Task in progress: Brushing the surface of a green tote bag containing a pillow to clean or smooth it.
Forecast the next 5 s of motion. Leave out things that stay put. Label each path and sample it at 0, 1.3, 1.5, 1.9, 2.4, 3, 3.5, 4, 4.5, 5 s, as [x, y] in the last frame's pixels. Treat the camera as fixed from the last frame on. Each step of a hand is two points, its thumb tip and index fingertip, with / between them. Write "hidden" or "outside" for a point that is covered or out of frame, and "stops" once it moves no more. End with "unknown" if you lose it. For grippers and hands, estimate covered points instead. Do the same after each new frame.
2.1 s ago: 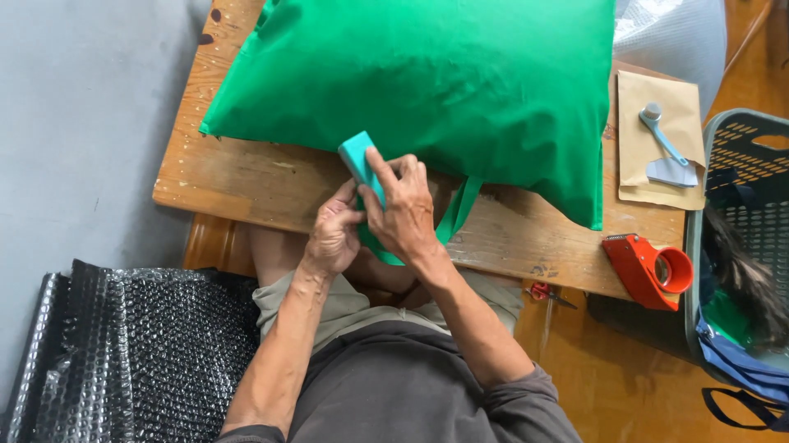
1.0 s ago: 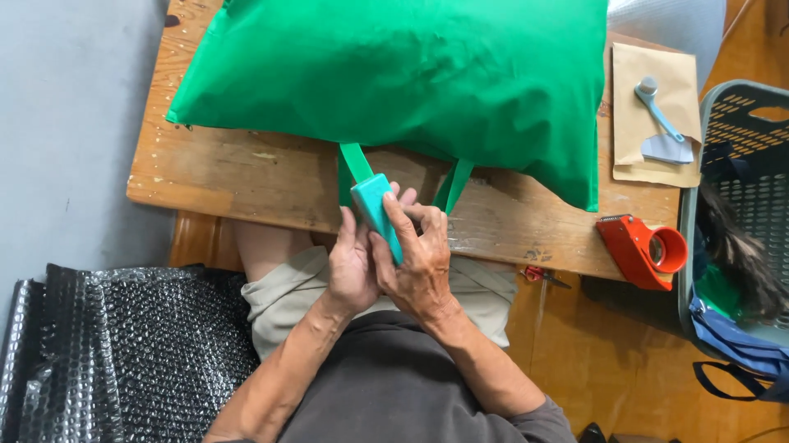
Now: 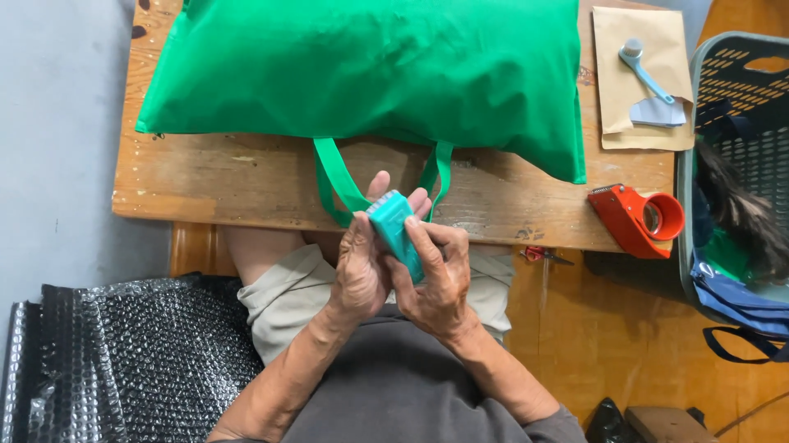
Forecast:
green tote bag with pillow: [374, 39] [373, 39] [373, 38] [370, 38] [377, 38] [394, 17] [398, 12] [388, 6] [374, 18] [373, 13]
turquoise block brush: [401, 231] [419, 191] [401, 208] [453, 149] [416, 220] [512, 97] [509, 96] [454, 40] [412, 70] [454, 158]
left hand: [360, 217]/[378, 177] [357, 220]/[385, 203] [361, 223]/[383, 206] [371, 233]/[396, 216] [369, 249]/[386, 230] [390, 69]/[373, 56] [392, 9]/[391, 16] outside outside outside
right hand: [394, 253]/[411, 217] [418, 211]/[418, 181] [412, 223]/[404, 193] [457, 171]/[444, 149] [425, 232]/[410, 201] [508, 116]/[535, 83] [504, 116]/[532, 84] [462, 71]/[464, 29] [439, 91]/[405, 61] [457, 175]/[452, 151]

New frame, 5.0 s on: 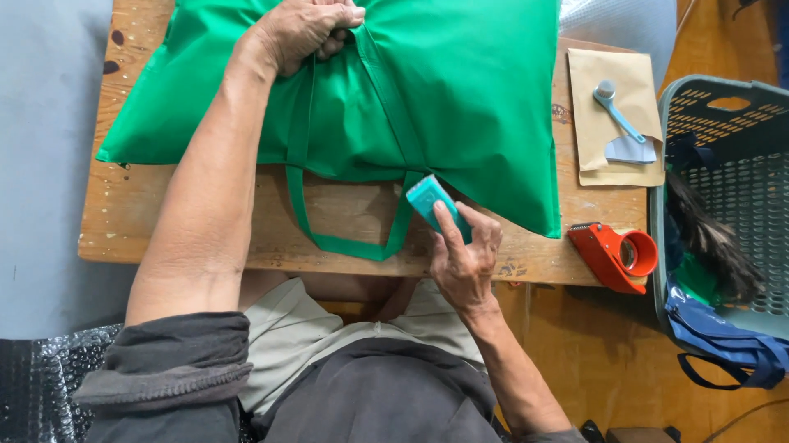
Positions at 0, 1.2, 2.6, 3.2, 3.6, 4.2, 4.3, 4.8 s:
green tote bag with pillow: [355, 64] [360, 72] [359, 71] [363, 68] [358, 69] [366, 78] [370, 78] [373, 75]
turquoise block brush: [438, 208] [435, 199] [359, 73] [334, 62] [453, 193] [450, 238] [447, 230] [425, 177]
left hand: [363, 18]/[343, 27] [327, 214]/[317, 227] [318, 23]/[325, 7] [317, 29]/[311, 12] [323, 128]/[332, 107] [375, 199]/[432, 231] [375, 168]/[454, 212] [528, 25]/[486, 172]
right hand: [440, 223]/[436, 204] [434, 211]/[456, 176] [365, 105]/[355, 62] [350, 95]/[335, 53] [449, 210]/[468, 174] [439, 259]/[473, 225] [431, 254]/[462, 221] [419, 193]/[443, 175]

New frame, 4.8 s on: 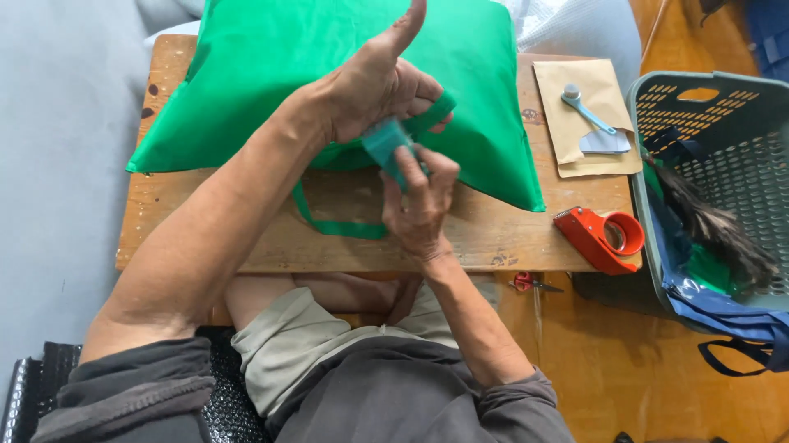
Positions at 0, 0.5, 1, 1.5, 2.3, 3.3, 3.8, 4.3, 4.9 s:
green tote bag with pillow: [349, 80] [346, 77] [352, 73] [351, 74] [357, 73] [357, 78] [351, 77] [346, 98] [346, 96]
turquoise block brush: [393, 151] [438, 111] [379, 122] [343, 146] hidden [401, 224] [505, 167] [324, 178] [396, 184]
left hand: [427, 4]/[429, 128] [456, 90]/[451, 82] [457, 75]/[448, 82] [454, 71]/[445, 75] [453, 74]/[446, 81] [436, 92]/[426, 111] [281, 169]/[264, 183] [301, 204]/[296, 200] [281, 205]/[283, 204]
right hand: [392, 169]/[406, 146] [430, 132]/[440, 98] [378, 146]/[383, 109] [344, 153]/[335, 138] [347, 161]/[337, 154] [408, 239]/[396, 204] [502, 179]/[523, 150] [343, 184]/[318, 164] [411, 186]/[394, 183]

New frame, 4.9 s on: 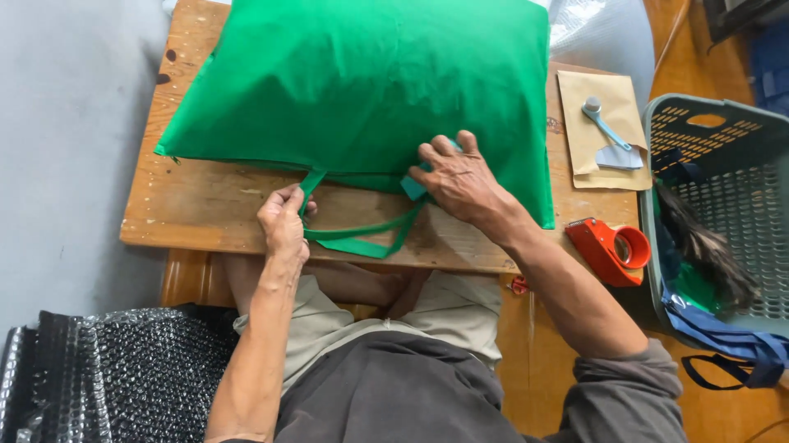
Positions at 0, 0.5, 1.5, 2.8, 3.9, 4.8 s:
green tote bag with pillow: [376, 84] [386, 76] [428, 102] [423, 125] [404, 126] [399, 123]
turquoise block brush: [423, 178] [496, 165] [403, 262] [448, 232] [424, 228] [452, 222]
left hand: [298, 188]/[299, 187] [296, 88]/[265, 105] [403, 258]/[406, 263] [388, 252]/[389, 231] [386, 251]/[392, 233] [408, 225]/[421, 213]
right hand: [438, 182]/[420, 177] [492, 182]/[508, 146] [415, 280]/[413, 257] [449, 250]/[449, 230] [428, 240]/[426, 225] [442, 239]/[473, 213]

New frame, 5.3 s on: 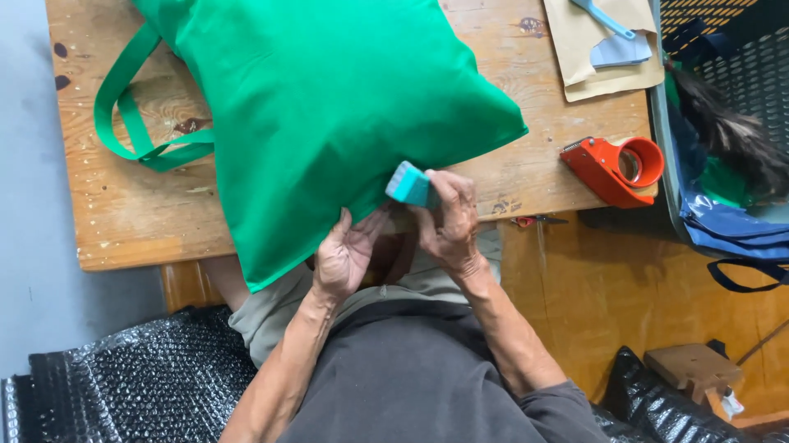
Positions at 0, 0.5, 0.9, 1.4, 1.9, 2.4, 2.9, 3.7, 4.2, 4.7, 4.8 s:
green tote bag with pillow: [320, 86] [316, 84] [319, 80] [309, 87] [304, 83] [301, 77] [302, 72] [294, 67] [292, 59] [264, 68] [263, 77]
turquoise block brush: [413, 186] [472, 177] [370, 196] [382, 198] [435, 190] [455, 188] [533, 175] [485, 172] [508, 168] [594, 41] [596, 41]
left hand: [348, 209]/[367, 188] [342, 210]/[368, 192] [362, 197]/[387, 185] [366, 206]/[379, 192] [399, 186]/[422, 178] [393, 191]/[418, 181] [418, 177]/[451, 177] [452, 175]/[471, 166] [443, 187]/[462, 179] [298, 268]/[302, 261] [250, 269]/[252, 259]
right hand: [408, 203]/[421, 176] [456, 198]/[487, 170] [379, 214]/[385, 184] [393, 209]/[404, 180] [429, 203]/[455, 175] [442, 203]/[470, 178] [504, 194]/[547, 171] [481, 191]/[509, 160] [494, 186]/[525, 160] [577, 63]/[611, 43] [583, 64]/[610, 44]

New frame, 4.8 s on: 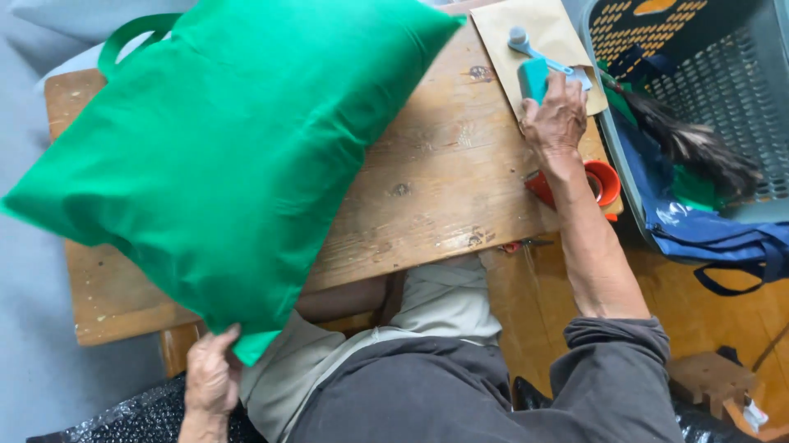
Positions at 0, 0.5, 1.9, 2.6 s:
green tote bag with pillow: [240, 148] [237, 137] [268, 124] [300, 130]
turquoise block brush: [534, 84] [529, 108] stops
left hand: [239, 326]/[241, 316] [124, 258]/[113, 234] [156, 248]/[160, 263] [247, 247]/[215, 204]
right hand: [528, 103]/[548, 84] [443, 75]/[442, 74] [435, 151]/[485, 117] [395, 145]/[423, 109]

